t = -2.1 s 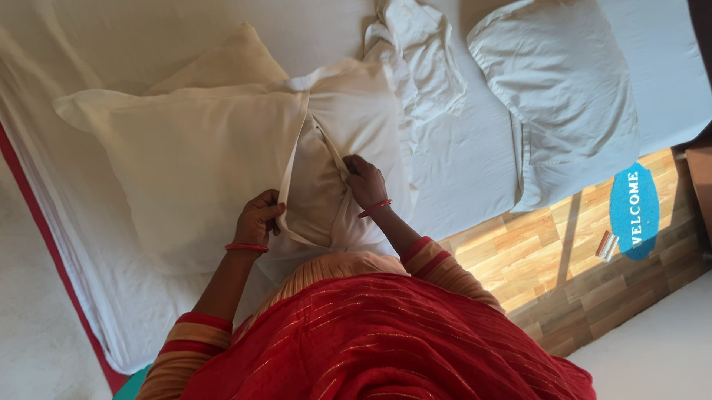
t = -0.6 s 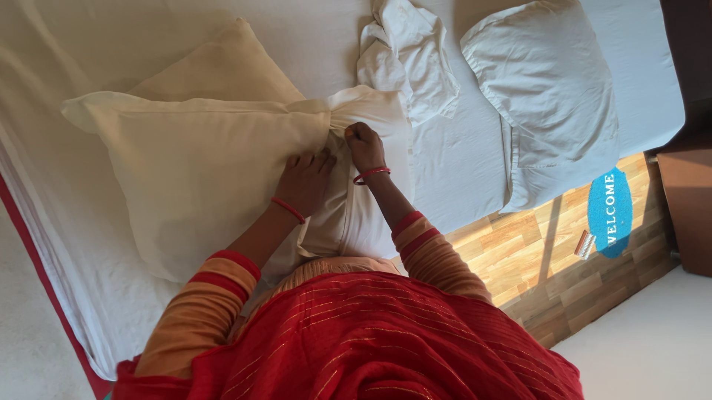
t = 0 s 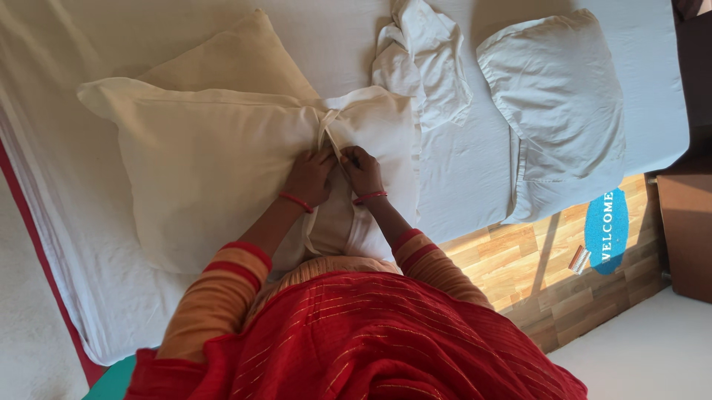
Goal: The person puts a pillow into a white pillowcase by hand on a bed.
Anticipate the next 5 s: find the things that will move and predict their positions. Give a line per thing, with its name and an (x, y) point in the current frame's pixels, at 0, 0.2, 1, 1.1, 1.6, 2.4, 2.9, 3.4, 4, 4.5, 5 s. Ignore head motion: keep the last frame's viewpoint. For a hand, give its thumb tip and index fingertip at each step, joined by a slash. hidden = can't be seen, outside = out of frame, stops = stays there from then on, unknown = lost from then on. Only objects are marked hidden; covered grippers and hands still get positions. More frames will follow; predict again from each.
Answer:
pillow in white flanged pillowcase: (261, 178) (261, 178) (274, 191) (273, 187) (275, 184) (281, 177) (274, 183) (263, 189) (250, 182) (259, 174) (262, 172)
left hand: (327, 185)/(338, 158) (308, 195)/(311, 156) (317, 217)/(324, 212) (318, 223)/(319, 217) (325, 227)/(320, 228) (342, 235)/(340, 234) (341, 236)/(333, 237) (329, 205)/(323, 196) (316, 223)/(319, 197) (328, 181)/(330, 161) (337, 205)/(340, 176)
right hand: (342, 156)/(342, 152) (337, 177)/(338, 154) (326, 200)/(325, 195) (327, 209)/(329, 199) (352, 243)/(370, 231) (349, 242)/(351, 238) (366, 226)/(360, 223) (381, 160)/(381, 154) (398, 116)/(392, 120) (405, 116)/(402, 127) (411, 116)/(409, 127)

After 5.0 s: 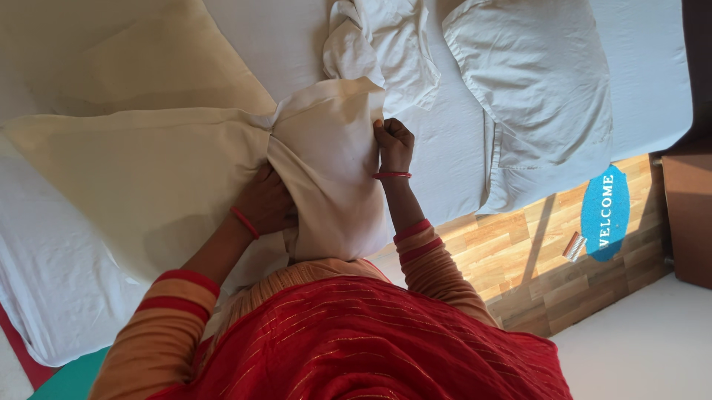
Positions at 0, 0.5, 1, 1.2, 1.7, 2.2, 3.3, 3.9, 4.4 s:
pillow in white flanged pillowcase: (211, 187) (200, 199) (202, 196) (201, 194) (193, 201) (209, 203) (202, 194) (207, 196) (196, 192)
left hand: (299, 220)/(301, 188) (296, 221)/(289, 184) (299, 214)/(292, 184) (292, 224)/(297, 184) (292, 204)/(293, 172) (284, 228)/(270, 210) (265, 229)/(267, 217) (282, 236)/(288, 218) (284, 258)/(288, 211)
right hand: (377, 120)/(375, 133) (360, 148)/(363, 148) (297, 200)/(303, 187) (305, 190)/(309, 188) (295, 219)/(294, 198) (290, 226)/(300, 207) (304, 202)/(308, 198) (278, 220)/(280, 210) (317, 240)/(311, 230)

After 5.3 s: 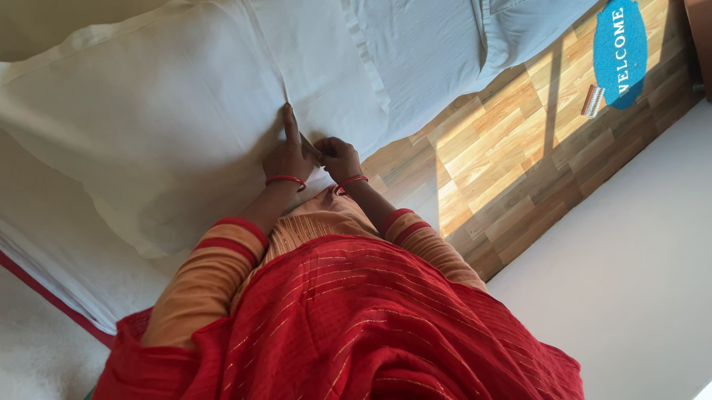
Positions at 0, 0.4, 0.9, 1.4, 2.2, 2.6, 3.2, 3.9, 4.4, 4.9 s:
pillow in white flanged pillowcase: (206, 106) (205, 97) (200, 78) (206, 55) (190, 88) (188, 94) (190, 69) stops
empty white pillowcase: outside outside outside outside outside outside outside outside (285, 110) (149, 195)
left hand: (307, 153)/(283, 107) (307, 166)/(297, 120) (307, 154)/(304, 121) (301, 108)/(317, 90) (311, 118)/(311, 116) (312, 119)/(312, 115) (305, 90)/(317, 65) (299, 116)/(311, 90) (294, 104)/(289, 77) (260, 94)/(249, 68)
right hand: (320, 156)/(317, 149) (311, 161)/(305, 155) (318, 158)/(321, 142) (329, 127)/(333, 124) (307, 150)/(311, 146) (326, 143)/(326, 142) outside outside (313, 125)/(305, 124) (323, 29)/(321, 0)

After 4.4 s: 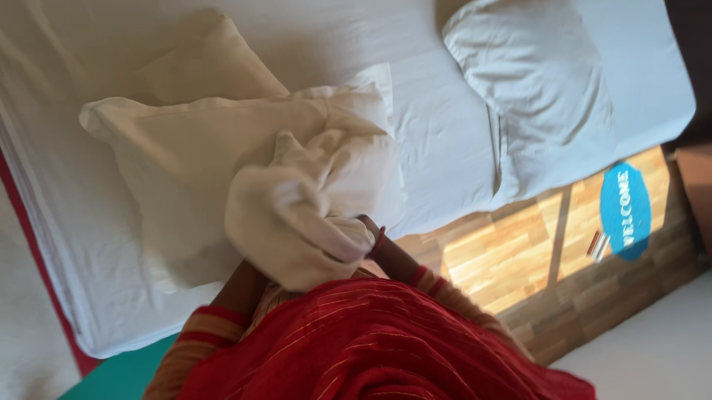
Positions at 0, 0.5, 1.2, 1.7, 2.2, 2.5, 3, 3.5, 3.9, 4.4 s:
pillow in white flanged pillowcase: (239, 167) (239, 167) (270, 185) (270, 147) (377, 107) (421, 94) stops
empty white pillowcase: (306, 211) (157, 281) (209, 278) (196, 266) (210, 232) (217, 197) (297, 132) (325, 142) (297, 99) (273, 114)
left hand: (315, 214)/(316, 190) (289, 207)/(284, 183) (153, 127)/(149, 99) (207, 164)/(212, 140) (216, 190)/(224, 167) (227, 155)/(230, 135) (334, 184)/(327, 162) (346, 170)/(325, 132) (328, 119)/(314, 103) (237, 109)/(235, 101)
right hand: (328, 230)/(321, 226) (352, 152)/(354, 131) (316, 150)/(309, 125) (343, 165)/(355, 141) (402, 148)/(422, 120) (349, 153)/(358, 125) (345, 159)/(344, 126) (387, 134)/(379, 126) (375, 128)/(375, 110) (419, 139)/(416, 124)

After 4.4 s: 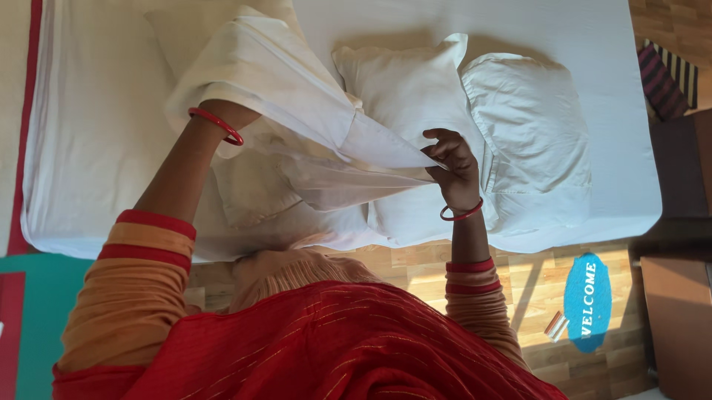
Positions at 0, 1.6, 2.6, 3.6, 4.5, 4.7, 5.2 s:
empty white pillowcase: (295, 117) (266, 88) (272, 111) (169, 189) (160, 194) (168, 181) (208, 134)
bare cream pillow: (256, 178) (256, 178) (256, 178) (256, 178) (266, 112) (290, 119) (378, 183)
left hand: (268, 99)/(267, 92) (203, 152)/(214, 151) (259, 72)/(255, 67) (127, 201)/(147, 175) (84, 194)/(103, 171) (86, 165)/(112, 140) (157, 118)/(198, 87)

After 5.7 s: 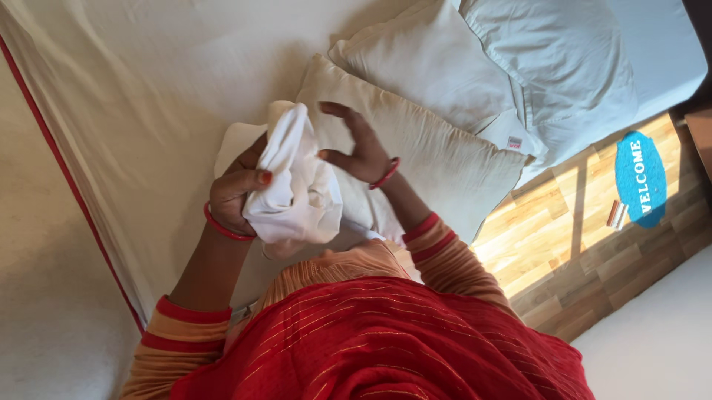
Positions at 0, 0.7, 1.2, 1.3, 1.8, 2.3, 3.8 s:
empty white pillowcase: (284, 183) (307, 148) (297, 161) (289, 154) (207, 198) (205, 208) (139, 123)
bare cream pillow: (417, 156) (417, 156) (417, 156) (417, 156) (375, 152) (369, 152) (273, 235)
left hand: (262, 181)/(292, 128) (239, 193)/(221, 189) (269, 216)/(282, 179) (255, 212)/(263, 164) (180, 235)/(149, 165) (154, 232)/(136, 182) (99, 42)/(99, 46)
right hand: (324, 155)/(330, 112) (353, 70)/(356, 84) (323, 74)/(318, 72) (315, 95)/(310, 73) (354, 193)/(354, 147) (370, 159)/(373, 150) (369, 163)/(358, 160)

